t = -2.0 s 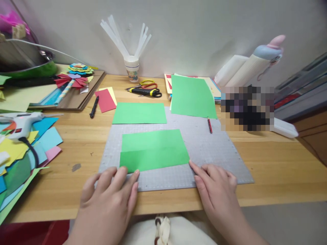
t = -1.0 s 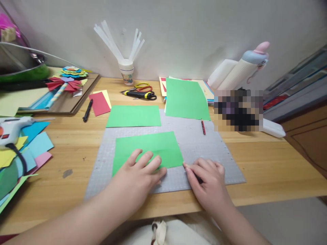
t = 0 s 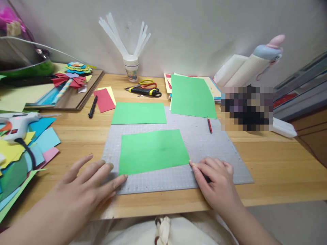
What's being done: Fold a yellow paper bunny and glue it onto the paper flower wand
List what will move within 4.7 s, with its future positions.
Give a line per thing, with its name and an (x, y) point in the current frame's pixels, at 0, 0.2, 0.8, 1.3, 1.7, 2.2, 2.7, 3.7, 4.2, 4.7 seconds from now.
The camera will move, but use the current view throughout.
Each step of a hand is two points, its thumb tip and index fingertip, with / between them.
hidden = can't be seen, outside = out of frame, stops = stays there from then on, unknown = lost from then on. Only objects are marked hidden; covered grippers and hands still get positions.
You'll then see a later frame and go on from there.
green paper sheet: (153, 151) (153, 152) (152, 151) (151, 150) (152, 151) (153, 150) (155, 151) (171, 164) (170, 167) (164, 166)
left hand: (104, 186)/(126, 180) (89, 188)/(120, 181) (139, 185)/(147, 176) (135, 186)/(147, 175) (135, 187)/(148, 174) (135, 186)/(147, 174) (140, 175)/(143, 160) (145, 169)/(143, 177) (125, 143)/(135, 147) (146, 141)/(148, 132)
right hand: (196, 168)/(190, 167) (196, 168)/(190, 168) (171, 185)/(161, 171) (166, 186)/(160, 174) (186, 180)/(176, 171) (202, 175)/(191, 168) (200, 161)/(194, 160) (164, 139)/(158, 129) (172, 130)/(169, 130) unknown

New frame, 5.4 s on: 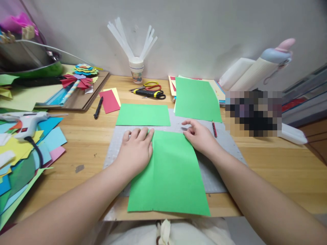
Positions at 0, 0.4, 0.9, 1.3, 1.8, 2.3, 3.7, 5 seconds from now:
green paper sheet: (170, 171) (167, 164) (167, 157) (170, 158) (168, 157) (168, 157) (173, 159) (190, 152)
narrow green paper strip: hidden hidden hidden hidden hidden hidden (143, 151) (151, 159)
left hand: (150, 142)/(154, 131) (145, 137)/(146, 124) (148, 141)/(149, 129) (149, 142)/(148, 129) (149, 142)/(148, 129) (147, 144)/(147, 131) (146, 167)/(148, 150) (147, 134)/(144, 127)
right hand: (183, 132)/(181, 125) (183, 131)/(184, 116) (181, 128)/(180, 119) (183, 134)/(180, 119) (180, 130)/(181, 117) (184, 135)/(186, 123) (192, 169)/(193, 148) (218, 162)/(215, 153)

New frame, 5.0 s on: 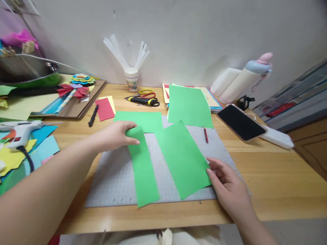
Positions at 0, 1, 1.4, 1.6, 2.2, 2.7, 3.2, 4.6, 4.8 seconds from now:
green paper sheet: (183, 159) (177, 154) stops
narrow green paper strip: (143, 167) (124, 188) (133, 182) (128, 185) stops
left hand: (140, 142)/(137, 134) (83, 206)/(99, 188) (89, 225)/(101, 205) (90, 223)/(100, 202) (90, 223)/(98, 201) (87, 223)/(96, 201) (89, 222)/(98, 201) stops
right hand: (209, 169)/(206, 159) (145, 195)/(135, 191) (156, 190)/(138, 188) (156, 191)/(136, 190) (157, 193)/(136, 191) (157, 196)/(138, 193) (157, 195)/(139, 193) (155, 194)/(140, 192) (155, 192)/(140, 191)

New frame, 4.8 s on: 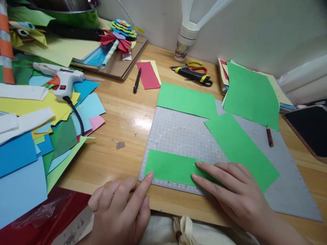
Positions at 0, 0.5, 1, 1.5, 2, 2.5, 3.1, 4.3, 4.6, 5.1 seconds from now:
narrow green paper strip: (181, 169) (183, 171) (185, 172) (190, 174) (196, 174) (205, 177) (201, 175) (222, 57) (196, 78) (193, 76)
left hand: (141, 192)/(150, 176) (144, 192)/(152, 176) (153, 190)/(156, 180) (137, 177)/(158, 172) (148, 189)/(159, 176) (162, 194)/(165, 176) (156, 193)/(163, 175) (156, 171)/(162, 159) stops
right hand: (215, 183)/(195, 177) (215, 187)/(195, 180) (225, 193)/(203, 182) (239, 188)/(216, 180) (246, 187)/(224, 180) (215, 178)/(215, 159) (209, 182)/(214, 171) (215, 64)/(209, 66) (198, 76)/(197, 76) (197, 79)/(197, 76)

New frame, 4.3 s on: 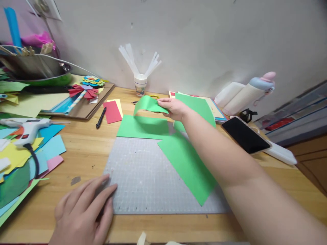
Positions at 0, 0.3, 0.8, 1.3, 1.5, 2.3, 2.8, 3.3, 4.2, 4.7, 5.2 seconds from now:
narrow green paper strip: (148, 104) (144, 114) (145, 111) (149, 113) stops
green paper rectangle: (143, 127) (143, 127) (143, 127) (143, 127) (143, 127) (143, 130) (143, 129) (142, 143) (141, 184) (143, 169) (144, 161)
left hand: (109, 201)/(117, 188) (110, 203)/(116, 188) (109, 204)/(117, 189) (110, 203)/(117, 189) (109, 203)/(116, 189) (140, 124)/(138, 117) (142, 121)/(142, 116) unknown
right hand: (157, 103)/(155, 103) (153, 109)/(154, 109) (155, 110)/(156, 107) (142, 133)/(139, 114) (142, 135)/(137, 114) (176, 169)/(169, 154) (188, 164)/(190, 143) (189, 164)/(204, 134) (182, 181)/(162, 161) (178, 173)/(167, 145) (178, 178)/(158, 166)

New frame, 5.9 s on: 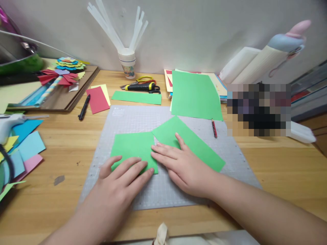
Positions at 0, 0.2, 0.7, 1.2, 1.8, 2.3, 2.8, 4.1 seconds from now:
left hand: (132, 181)/(154, 173) (130, 180)/(154, 172) (128, 182)/(153, 172) (127, 180)/(153, 171) (124, 181)/(153, 170) (126, 181)/(152, 168) stops
right hand: (171, 168)/(151, 156) (172, 165)/(152, 150) (172, 158)/(152, 142) (171, 158)/(158, 134) (170, 158)/(157, 134) (171, 158)/(157, 135) (171, 158)/(158, 132) (172, 157)/(159, 132)

